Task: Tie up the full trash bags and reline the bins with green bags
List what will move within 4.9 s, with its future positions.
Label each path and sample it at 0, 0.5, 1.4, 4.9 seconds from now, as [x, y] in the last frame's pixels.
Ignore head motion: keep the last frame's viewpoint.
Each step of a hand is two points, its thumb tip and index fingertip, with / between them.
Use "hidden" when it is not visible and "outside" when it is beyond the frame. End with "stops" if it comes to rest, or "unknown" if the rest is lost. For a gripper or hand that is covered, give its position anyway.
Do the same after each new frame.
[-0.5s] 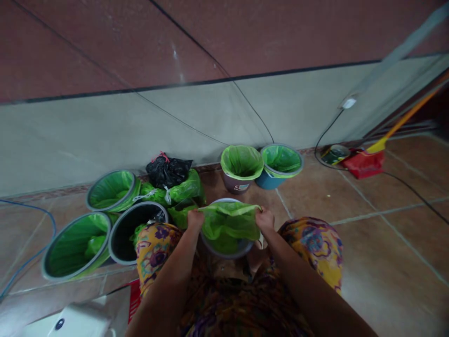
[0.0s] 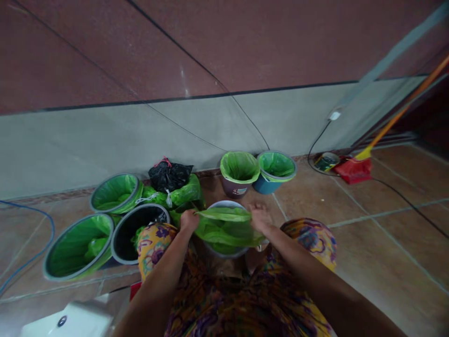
green plastic trash bag: [226, 227] [226, 229] [226, 226] [223, 216]
right hand: [252, 220]/[249, 210] [244, 212]/[239, 210] [238, 206]/[240, 211] unknown

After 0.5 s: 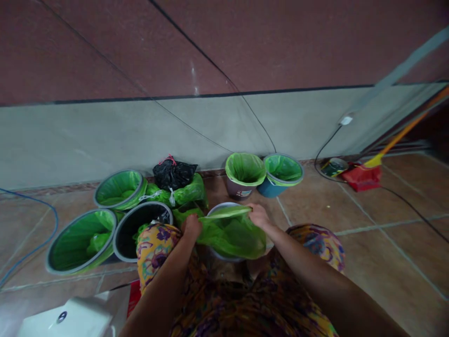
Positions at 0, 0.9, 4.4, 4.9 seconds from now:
green plastic trash bag: [230, 231] [231, 228] [227, 218] [226, 204]
left hand: [199, 223]/[200, 219] [221, 210]/[224, 207] [209, 235]/[209, 237] unknown

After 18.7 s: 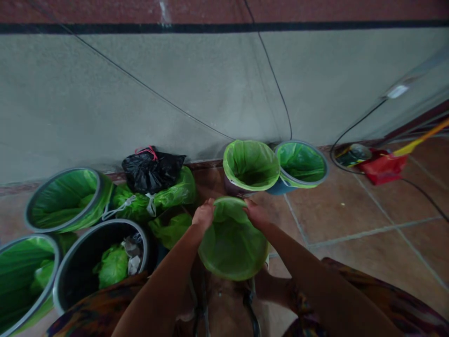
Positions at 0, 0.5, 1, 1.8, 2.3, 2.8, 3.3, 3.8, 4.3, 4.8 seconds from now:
left hand: [215, 208]/[214, 206] [212, 210]/[209, 209] [219, 209]/[209, 193] [219, 206]/[218, 202] [226, 194]/[223, 199] unknown
right hand: [243, 208]/[243, 202] [244, 209]/[246, 206] [243, 200]/[246, 196] [242, 211]/[238, 212] [235, 197]/[234, 199] [234, 201]/[235, 199] [235, 206]/[239, 192] [235, 197]/[233, 198] [243, 199]/[240, 199] [243, 211]/[242, 207]

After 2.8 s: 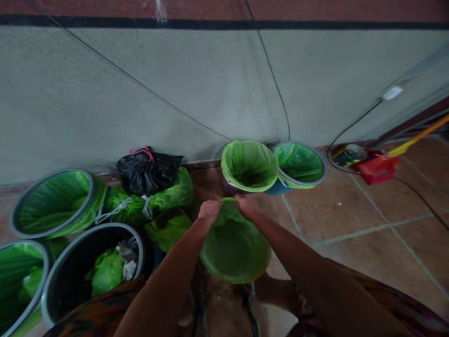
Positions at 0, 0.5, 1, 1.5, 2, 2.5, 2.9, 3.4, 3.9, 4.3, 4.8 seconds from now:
green plastic trash bag: [236, 242] [229, 240] [230, 242] [230, 241] [231, 244] [230, 243] [229, 245] [225, 232] [233, 236] [232, 238] [231, 240]
right hand: [232, 203]/[233, 201] [233, 208]/[237, 193] [233, 198]/[232, 200] [241, 200]/[238, 200] [242, 212]/[241, 208] [238, 195]/[235, 196] [233, 208]/[232, 206] [240, 211]/[249, 196] [240, 197]/[238, 196] [244, 199]/[243, 200] [240, 199]/[242, 194]

